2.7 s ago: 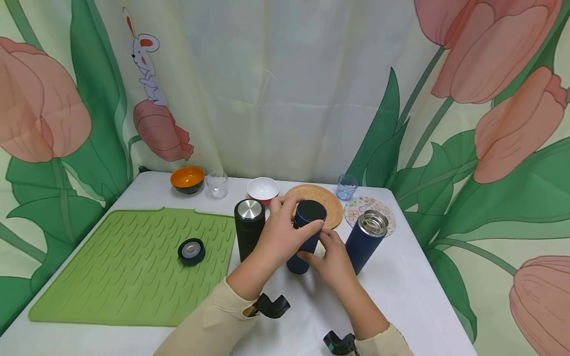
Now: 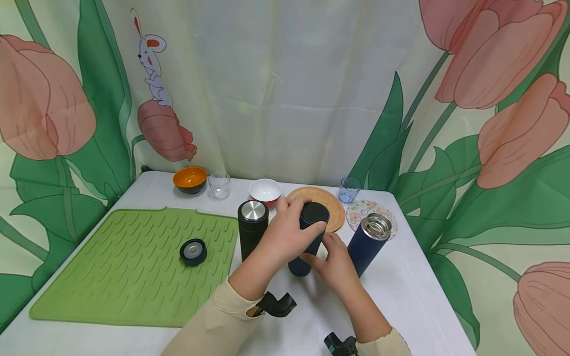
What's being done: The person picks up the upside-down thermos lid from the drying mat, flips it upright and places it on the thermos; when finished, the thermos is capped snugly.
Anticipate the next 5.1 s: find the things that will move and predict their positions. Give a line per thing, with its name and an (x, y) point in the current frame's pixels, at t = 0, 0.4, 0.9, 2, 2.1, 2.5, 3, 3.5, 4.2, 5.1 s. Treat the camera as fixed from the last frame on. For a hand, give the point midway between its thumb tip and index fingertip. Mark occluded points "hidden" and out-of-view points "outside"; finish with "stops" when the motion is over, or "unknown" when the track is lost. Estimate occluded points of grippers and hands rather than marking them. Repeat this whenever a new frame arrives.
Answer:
left hand: (319, 210) (323, 214) (324, 213) (325, 218) (325, 218) (321, 218) (320, 220) (316, 222) (320, 220) (320, 219)

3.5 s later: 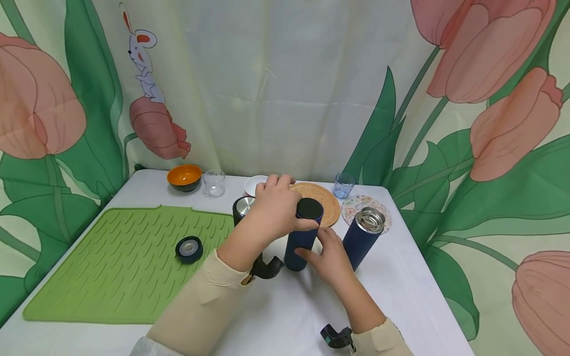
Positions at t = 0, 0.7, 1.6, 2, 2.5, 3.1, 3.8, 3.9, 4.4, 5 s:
left hand: (311, 218) (315, 216) (315, 215) (318, 208) stops

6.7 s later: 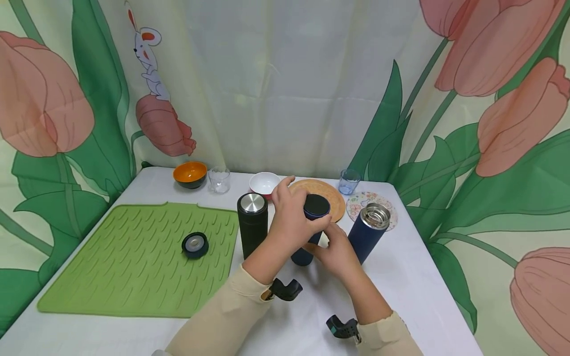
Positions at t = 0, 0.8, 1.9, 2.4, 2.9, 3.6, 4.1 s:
left hand: (322, 210) (322, 208) (323, 206) (323, 207) (297, 257) (187, 245) (193, 252)
right hand: (309, 231) (306, 230) (305, 227) (305, 229) (310, 240) (323, 277) (324, 284)

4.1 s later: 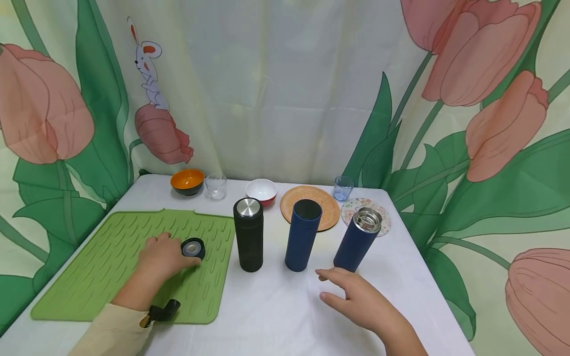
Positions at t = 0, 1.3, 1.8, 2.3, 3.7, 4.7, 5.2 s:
navy thermos lid with steel top: (192, 249) (280, 293) (284, 286) (283, 284) (280, 279) (283, 285) (281, 287)
left hand: (189, 257) (280, 301) (285, 292) (284, 304) (286, 283) (292, 288) (288, 291)
right hand: (318, 287) (283, 298) (287, 288) (290, 288) (291, 281) (295, 285) (389, 225)

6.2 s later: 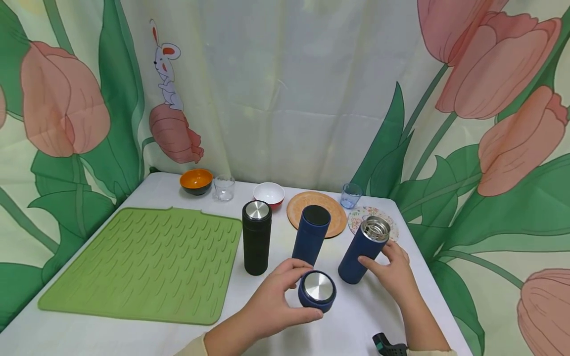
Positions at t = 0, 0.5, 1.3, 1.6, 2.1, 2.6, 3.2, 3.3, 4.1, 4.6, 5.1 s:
navy thermos lid with steel top: (317, 291) (380, 238) (379, 225) stops
left hand: (326, 296) (386, 240) (385, 225) (384, 226) (381, 229) (384, 227) (382, 227) (382, 228) (387, 225) stops

